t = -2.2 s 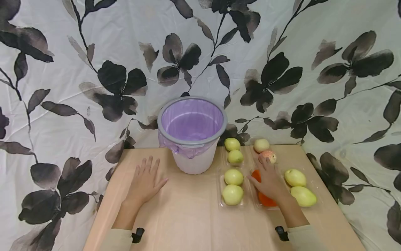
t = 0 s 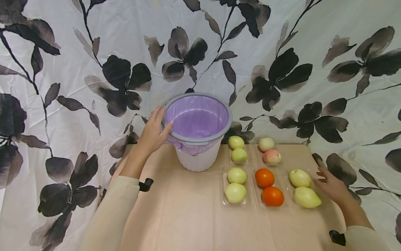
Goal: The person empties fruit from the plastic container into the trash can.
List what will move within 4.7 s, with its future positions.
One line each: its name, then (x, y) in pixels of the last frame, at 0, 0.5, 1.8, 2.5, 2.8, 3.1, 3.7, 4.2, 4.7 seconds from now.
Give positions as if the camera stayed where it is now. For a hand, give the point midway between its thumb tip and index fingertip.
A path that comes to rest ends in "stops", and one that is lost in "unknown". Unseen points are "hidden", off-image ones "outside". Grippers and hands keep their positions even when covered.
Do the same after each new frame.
clear plastic tray: (304, 190) (304, 190) (304, 191) (306, 191) (311, 190) (312, 187) (307, 175) (299, 164) (287, 154)
round yellow-green fruit: (300, 178) (300, 178) (301, 180) (307, 181) (312, 180) (313, 176) (309, 164) (300, 154) (287, 143)
oval yellow-green fruit: (307, 197) (307, 197) (305, 199) (307, 198) (312, 197) (312, 193) (307, 181) (298, 171) (286, 160)
right hand: (322, 173) (322, 181) (322, 189) (327, 191) (333, 190) (334, 187) (329, 175) (321, 164) (310, 151)

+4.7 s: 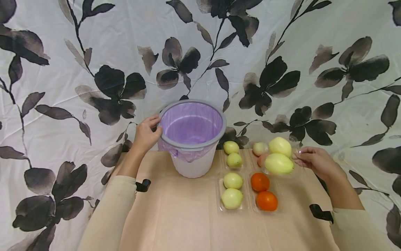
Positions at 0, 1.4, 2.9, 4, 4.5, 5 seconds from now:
clear plastic tray: (279, 158) (245, 109) (209, 102) (205, 99) (202, 98) (201, 98)
round yellow-green fruit: (279, 147) (245, 99) (206, 92) (199, 90) (192, 95) (193, 139)
oval yellow-green fruit: (279, 164) (241, 116) (207, 112) (203, 110) (202, 109) (199, 110)
right hand: (301, 154) (266, 104) (226, 96) (220, 94) stops

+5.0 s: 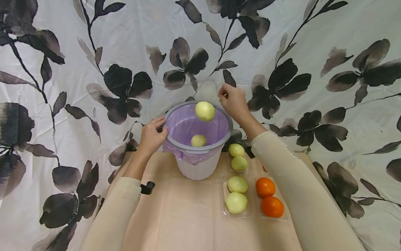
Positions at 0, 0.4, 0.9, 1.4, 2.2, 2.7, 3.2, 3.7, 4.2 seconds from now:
clear plastic tray: (208, 99) (210, 96) (215, 95) (249, 100) (284, 132) (295, 148) (303, 172) (304, 190) (305, 197)
right hand: (225, 94) (228, 92) (237, 92) (265, 100) (304, 137) (318, 153) (326, 169) (330, 183) (331, 188)

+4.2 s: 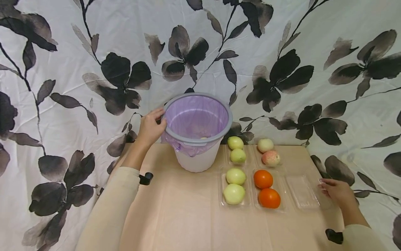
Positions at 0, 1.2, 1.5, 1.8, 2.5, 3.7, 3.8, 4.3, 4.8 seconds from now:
clear plastic tray: (267, 190) (267, 190) (267, 190) (267, 190) (267, 190) (269, 184) (272, 182) (274, 170) (269, 156)
orange fruit: (263, 179) (263, 179) (263, 179) (263, 179) (263, 179) (266, 172) (267, 170) (269, 159) (265, 145)
orange fruit: (269, 198) (269, 198) (269, 198) (269, 198) (269, 198) (272, 191) (276, 189) (277, 177) (272, 163)
right hand: (329, 183) (316, 169) (304, 168) (294, 173) (285, 183) (288, 181) (289, 178) (293, 165) (289, 151)

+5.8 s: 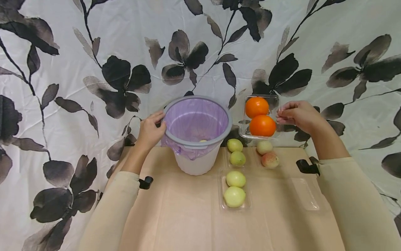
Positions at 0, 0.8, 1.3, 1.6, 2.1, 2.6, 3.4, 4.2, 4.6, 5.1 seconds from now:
clear plastic tray: (260, 117) (230, 95) (220, 94) (217, 94) (212, 94) (211, 93) (207, 89) (242, 87) (266, 109) (273, 144)
orange fruit: (257, 107) (227, 83) (215, 83) (210, 84) (206, 85) (203, 86) hidden hidden hidden hidden
orange fruit: (263, 126) (230, 104) (220, 104) (216, 104) (212, 104) (210, 104) (197, 126) hidden hidden hidden
right hand: (282, 111) (252, 88) (239, 88) (235, 88) (231, 90) (229, 89) (228, 87) (261, 90) (284, 109) (294, 144)

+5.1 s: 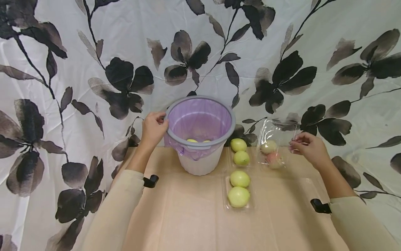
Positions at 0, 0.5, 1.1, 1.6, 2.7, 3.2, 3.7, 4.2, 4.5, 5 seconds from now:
clear plastic tray: (277, 143) (276, 170) (273, 189) (273, 196) (272, 200) stops
right hand: (298, 142) (296, 167) (293, 183) (294, 186) (284, 178) (265, 180) (256, 187) stops

